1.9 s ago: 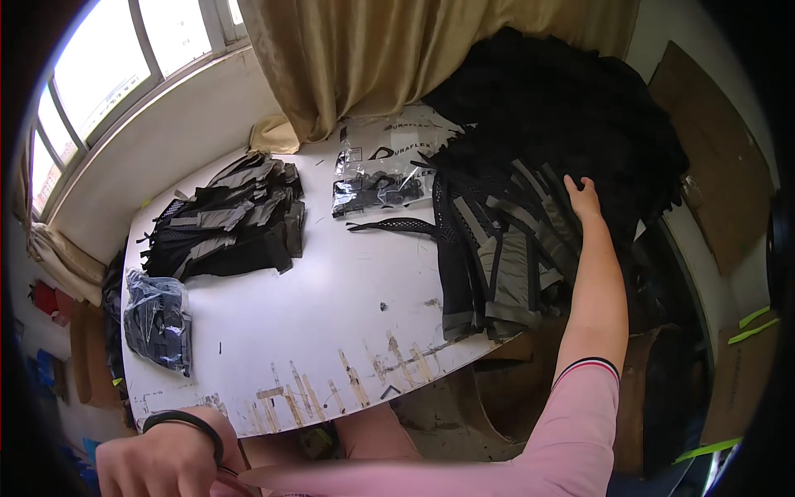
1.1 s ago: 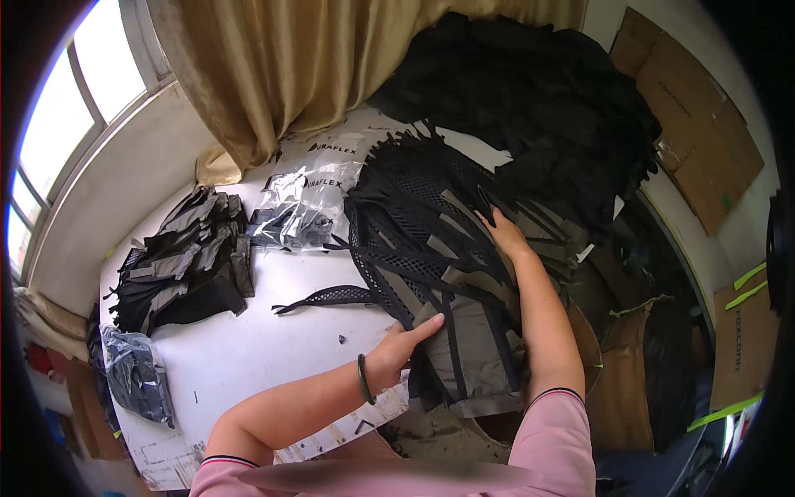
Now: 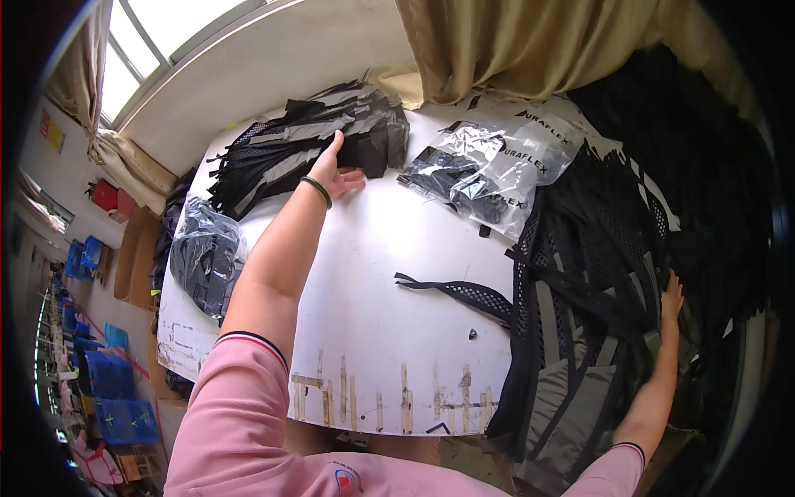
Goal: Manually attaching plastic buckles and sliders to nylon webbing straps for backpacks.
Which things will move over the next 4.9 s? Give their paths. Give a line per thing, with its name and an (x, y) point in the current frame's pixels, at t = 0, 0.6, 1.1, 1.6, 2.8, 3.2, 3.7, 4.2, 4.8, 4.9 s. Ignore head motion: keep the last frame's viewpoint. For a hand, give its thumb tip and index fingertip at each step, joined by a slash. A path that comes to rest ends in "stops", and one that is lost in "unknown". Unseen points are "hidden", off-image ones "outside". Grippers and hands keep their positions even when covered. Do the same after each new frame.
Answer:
large stack of black and grey straps: (586, 304) (587, 311) (542, 303) (457, 322) (327, 283) (340, 281) (363, 246) (352, 251) (326, 273) (326, 273)
clear Duraflex bag of buckles: (487, 168) (459, 164) (165, 238) (165, 238) (165, 238) (165, 238) (165, 238) (189, 207) (51, 329) (95, 379)
clear bag packed with black plastic parts: (206, 258) (206, 258) (206, 258) (206, 258) (206, 258) (194, 258) (197, 263) (169, 274) stops
left hand: (341, 134)/(345, 156) (458, 216)/(457, 182) (455, 377)/(453, 394) (459, 440)/(476, 452) (413, 373)/(443, 374) (236, 292)/(218, 265) (210, 320)/(203, 293) (227, 210)/(207, 177) (48, 251)/(48, 243) (124, 326)/(118, 313)
right hand: (661, 286)/(672, 268) (659, 289)/(671, 273) (630, 283)/(641, 261) (556, 293)/(557, 269) (385, 200)/(380, 157) (375, 371)/(376, 327) (403, 324)/(408, 279) (378, 342)/(392, 300) (354, 351)/(364, 318) (293, 379)/(296, 345)

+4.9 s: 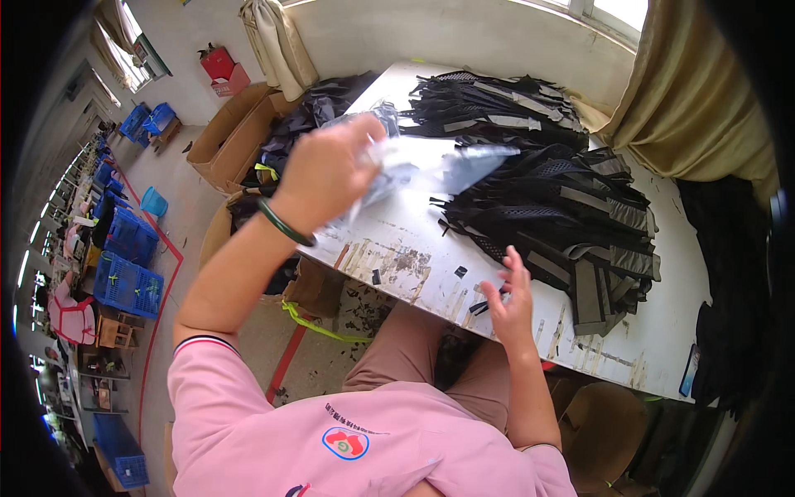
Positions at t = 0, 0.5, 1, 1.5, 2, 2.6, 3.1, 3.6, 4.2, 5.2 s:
clear Duraflex bag of buckles: (416, 171) (394, 260) (375, 203) (355, 214) (354, 233) (387, 238) stops
black and grey mesh shoulder strap: hidden hidden hidden hidden hidden hidden hidden (555, 269) (548, 281) (539, 335)
left hand: (385, 152)/(380, 136) (348, 210)/(337, 204) (327, 142)/(327, 141) (310, 141)/(305, 130) (344, 225)/(315, 202) (305, 172)/(310, 175) (328, 195)/(312, 183) (487, 289)/(496, 263) (520, 291)/(538, 285) (413, 265)/(414, 256)
right hand: (501, 281)/(519, 253) (455, 292)/(472, 271) (418, 241)/(439, 230) (490, 268)/(498, 255) unknown

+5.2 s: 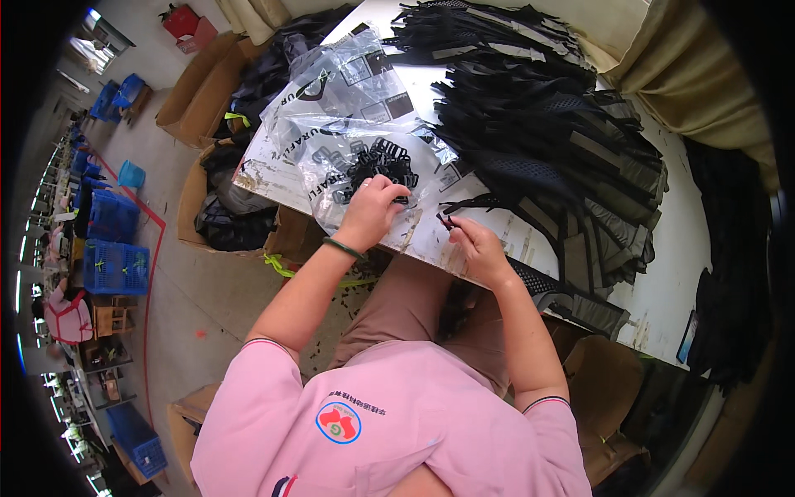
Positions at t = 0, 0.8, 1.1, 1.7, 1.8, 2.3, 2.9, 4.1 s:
black and grey mesh shoulder strap: (544, 288) (559, 306) (555, 310) (477, 289) (477, 290) (472, 292) (465, 297) (456, 315)
black plastic buckle: (400, 199) (430, 210) (448, 227) (461, 234) (459, 235) (458, 237) (449, 242) (434, 272)
left hand: (404, 208)/(405, 197) (436, 216)/(440, 203) (445, 229)/(447, 218) (451, 246)/(456, 233) (449, 246)/(455, 233) (445, 248)/(452, 237) (437, 238)/(442, 240) (433, 289)/(431, 274)
right hand: (454, 235)/(450, 224) (458, 236)/(450, 233) (460, 245)/(454, 243) (471, 242)/(461, 244) (471, 243)/(461, 244) (464, 247)/(457, 244) (452, 264)/(449, 257) (450, 262)/(447, 261)

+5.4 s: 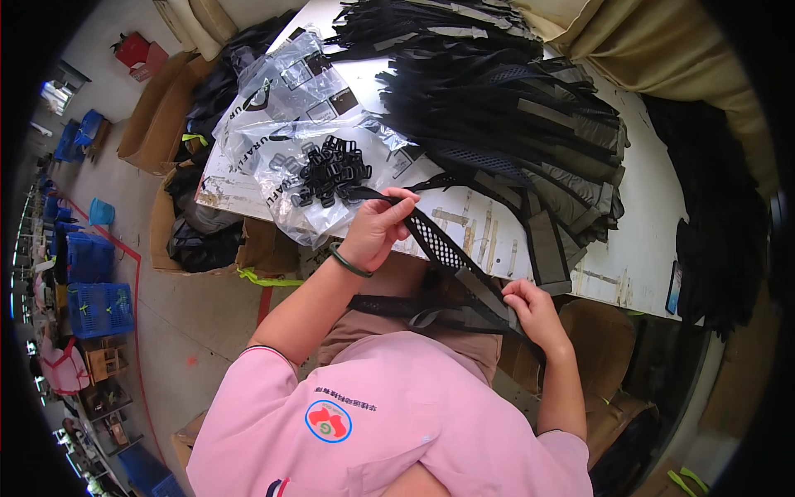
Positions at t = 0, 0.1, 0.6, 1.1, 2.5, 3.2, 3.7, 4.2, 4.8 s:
black and grey mesh shoulder strap: (462, 266) (436, 281) (430, 307) (416, 280) (420, 307) (418, 316) (415, 315) (417, 315) (428, 310)
black plastic buckle: hidden hidden (351, 199) (356, 197) (386, 225) (381, 238) (385, 251) (385, 256) (378, 278)
left hand: (408, 203)/(415, 200) (385, 224)/(387, 221) (352, 208)/(354, 197) (363, 204)/(361, 196) (374, 239)/(381, 223) (374, 231)/(379, 234) (382, 240)/(378, 241) (384, 273)/(384, 255) (376, 287)/(376, 272)
right hand: (511, 297)/(511, 295) (494, 310)/(497, 304) (372, 238)/(367, 228) (381, 226)/(376, 219) (392, 231)/(384, 233) (387, 252)/(380, 248) (385, 261)/(399, 250) (385, 267)/(400, 257) (383, 245)/(387, 252)

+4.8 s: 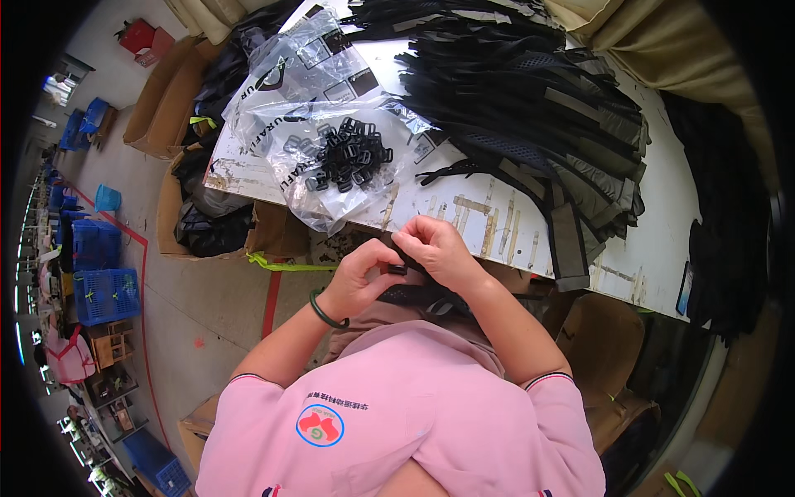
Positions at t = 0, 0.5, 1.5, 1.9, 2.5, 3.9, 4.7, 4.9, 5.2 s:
black and grey mesh shoulder strap: (447, 302) (399, 303) stops
black and grey mesh shoulder strap: (537, 193) (539, 191) (449, 312) (451, 302) (447, 298) (445, 297) (433, 307) stops
black plastic buckle: hidden hidden hidden (361, 164) (388, 206) (399, 229) stops
left hand: (394, 277)/(394, 261) (416, 250)/(426, 243) (360, 192)/(355, 182) (368, 181)/(364, 172) (372, 202)/(382, 206) (390, 214)/(394, 222) (391, 214)/(389, 216) stops
right hand: (403, 234)/(406, 240) (555, 199)/(556, 194) (382, 234)/(377, 233) (389, 218)/(382, 213) (401, 222)/(392, 218) (407, 235)/(403, 229) (406, 244)/(404, 227) (405, 237)/(404, 221) (403, 243)/(405, 238)

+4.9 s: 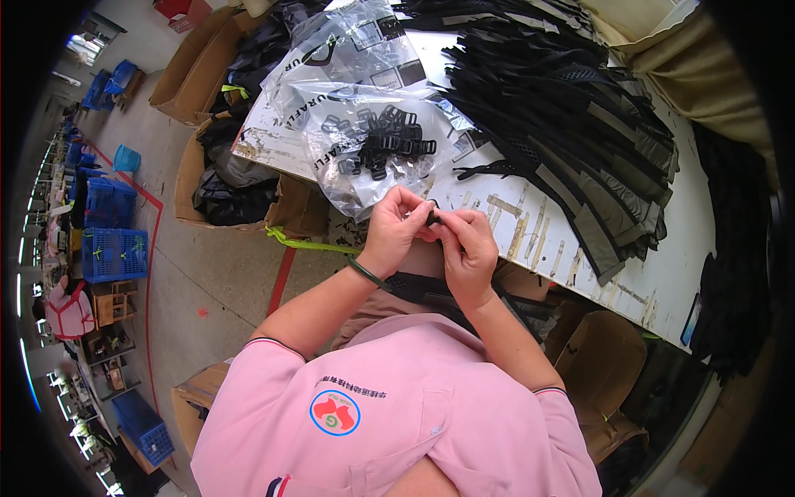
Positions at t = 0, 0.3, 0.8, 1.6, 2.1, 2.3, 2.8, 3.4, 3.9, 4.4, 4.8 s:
black and grey mesh shoulder strap: (456, 302) (454, 300) (456, 290) (457, 286) (478, 292) (485, 299) (435, 297) stops
black and grey mesh shoulder strap: hidden hidden hidden hidden hidden hidden (561, 183) (557, 235) (454, 269) (465, 271) (486, 274)
black plastic buckle: (432, 217) (433, 218) (445, 224) (444, 228) (440, 235) (435, 250) (361, 268) hidden hidden hidden hidden
left hand: (429, 203)/(424, 206) (429, 208)/(422, 208) (432, 223)/(430, 217) (432, 259)/(434, 237) (428, 246)/(436, 236) (431, 258)/(439, 247) (358, 261)/(348, 252) (539, 179)/(552, 194) (415, 222)/(409, 219) (398, 223)/(399, 220) (410, 161)/(406, 144)
right hand: (439, 228)/(441, 212) (435, 234)/(438, 230) (441, 237)/(442, 242) (437, 244)/(443, 254) (453, 229)/(451, 228) (446, 237)/(445, 237) (558, 192)/(569, 181) (585, 249)/(590, 248) (484, 276)/(492, 260) (410, 240)/(410, 227) (420, 220)/(417, 211)

